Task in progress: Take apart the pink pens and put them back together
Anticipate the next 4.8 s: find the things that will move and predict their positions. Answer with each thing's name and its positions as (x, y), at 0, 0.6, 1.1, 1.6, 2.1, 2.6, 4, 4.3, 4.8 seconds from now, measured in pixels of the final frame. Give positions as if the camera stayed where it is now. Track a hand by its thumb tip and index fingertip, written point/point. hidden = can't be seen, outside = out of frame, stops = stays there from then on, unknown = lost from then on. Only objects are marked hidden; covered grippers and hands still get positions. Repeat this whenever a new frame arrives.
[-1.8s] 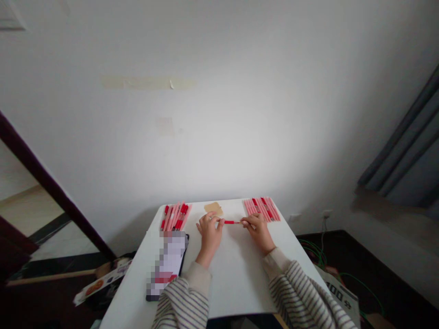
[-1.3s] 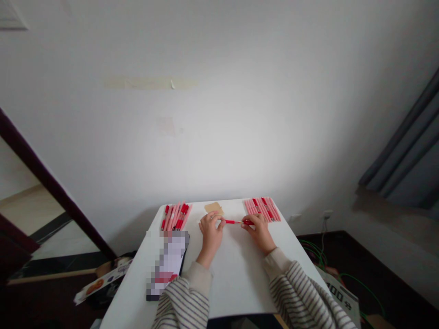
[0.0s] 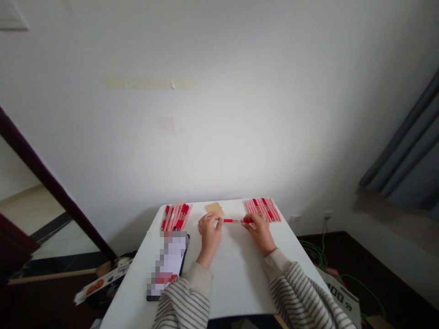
red and clear pen: (238, 221) (238, 222) (238, 222) (239, 221) (241, 219) (258, 221) (258, 222) (257, 221) (252, 215)
left hand: (221, 219)/(221, 219) (221, 219)/(221, 221) (221, 219)/(221, 221) (221, 219)/(221, 222) (224, 221)/(224, 221) (236, 238)/(235, 228) (236, 240)/(236, 230) (226, 230)/(226, 222) (221, 226)/(220, 220)
right hand: (242, 222)/(243, 219) (243, 221)/(243, 222) (243, 222)/(243, 220) (244, 220)/(243, 221) (246, 220)/(248, 216) (272, 209)/(266, 213) (273, 210)/(267, 217) (265, 210)/(262, 211) (257, 212)/(255, 212)

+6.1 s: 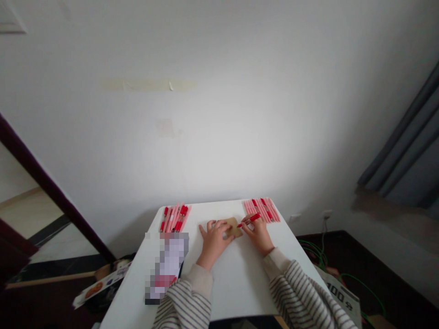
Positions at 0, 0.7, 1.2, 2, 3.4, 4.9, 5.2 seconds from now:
red and clear pen: (249, 221) (250, 220) (251, 220) (255, 218) (257, 220) (259, 212) (264, 211)
small brown cardboard square: (232, 228) (232, 229) (232, 229) (217, 216) stops
left hand: (233, 238)/(232, 228) (233, 238)/(232, 228) (233, 238)/(232, 228) (215, 225)/(219, 217) (225, 229)/(226, 220) (243, 224)/(244, 214) (255, 216)/(256, 208)
right hand: (241, 223)/(243, 223) (244, 221)/(243, 223) (245, 220)/(245, 221) (248, 218)/(247, 221) (267, 209)/(254, 215) (262, 216)/(256, 211) (269, 216)/(267, 212)

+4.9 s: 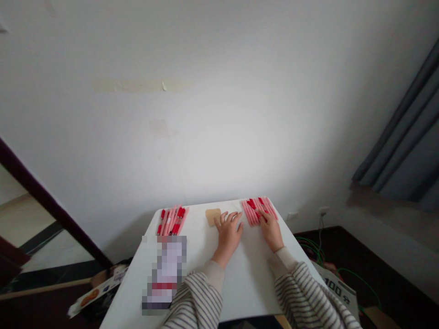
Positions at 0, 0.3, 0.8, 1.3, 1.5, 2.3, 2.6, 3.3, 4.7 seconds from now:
red and clear pen: (258, 211) (262, 210) (272, 209) (271, 209) (270, 208) (265, 208) stops
pink pen: hidden hidden hidden hidden hidden hidden hidden (181, 221) (206, 217)
left hand: (242, 224)/(243, 213) (254, 216)/(254, 207) (262, 210)/(263, 203) (264, 211)/(266, 205) (264, 211)/(266, 205) (244, 213)/(245, 208) (217, 216)/(216, 212) (188, 225)/(188, 218) (203, 220)/(207, 211)
right hand: (261, 215)/(255, 210) (268, 214)/(266, 210) (272, 209)/(273, 209) (270, 208)/(271, 208) (270, 208)/(271, 207) (255, 210)/(250, 208) (233, 216)/(226, 214) (219, 220)/(212, 219) (231, 217)/(226, 210)

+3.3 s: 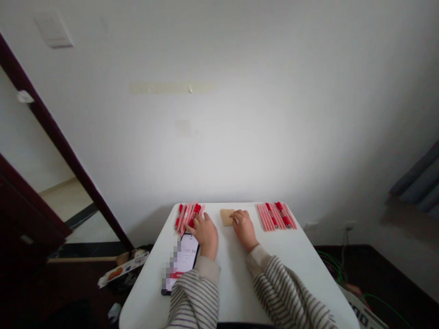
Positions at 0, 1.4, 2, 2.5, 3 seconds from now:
pink pen: (200, 216) (223, 215) (241, 221) stops
left hand: (206, 220)/(205, 214) (220, 217)/(224, 209) (234, 224)/(236, 217) (233, 223)/(234, 222) (228, 221)/(231, 222)
right hand: (235, 219)/(228, 217) (248, 219)/(243, 211) (250, 220)/(247, 218) stops

